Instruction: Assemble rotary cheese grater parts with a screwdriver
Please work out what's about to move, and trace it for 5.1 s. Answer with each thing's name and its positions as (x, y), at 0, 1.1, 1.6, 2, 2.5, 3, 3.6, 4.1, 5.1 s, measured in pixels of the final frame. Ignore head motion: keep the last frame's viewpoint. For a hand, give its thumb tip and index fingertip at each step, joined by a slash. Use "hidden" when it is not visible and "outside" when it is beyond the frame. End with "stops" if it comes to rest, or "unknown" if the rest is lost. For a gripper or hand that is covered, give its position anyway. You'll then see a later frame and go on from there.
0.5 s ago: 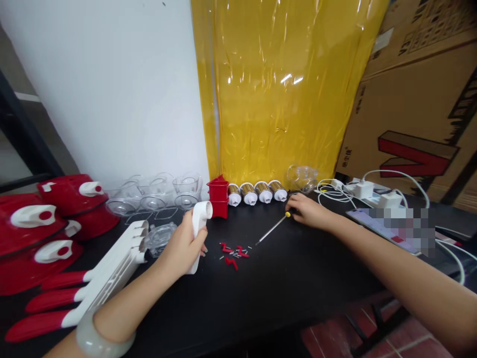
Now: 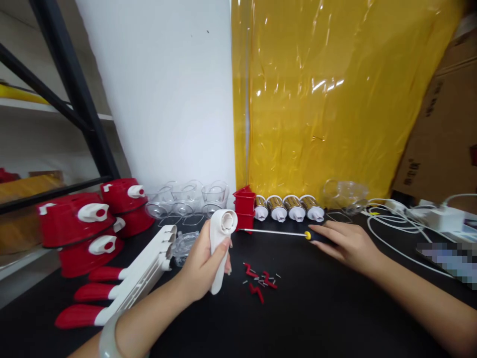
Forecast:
white crank handle with red grip: (219, 244) (225, 251) (225, 257) (225, 263) (223, 263) (225, 270) (223, 266) (226, 269) (218, 255)
left hand: (228, 236)/(226, 232) (233, 246)/(233, 239) (239, 251)/(231, 224) (240, 255)/(235, 230) (238, 253)/(235, 232) (240, 256)/(235, 235) (239, 252)/(233, 234) (240, 261)/(236, 235) (236, 245)/(227, 218)
right hand: (316, 242)/(308, 229) (320, 251)/(313, 235) (350, 213)/(321, 232) (325, 230)/(325, 237) (325, 235)/(327, 231) (325, 222)/(327, 236) (323, 229)/(321, 229) (326, 224)/(327, 237) (325, 217)/(326, 227)

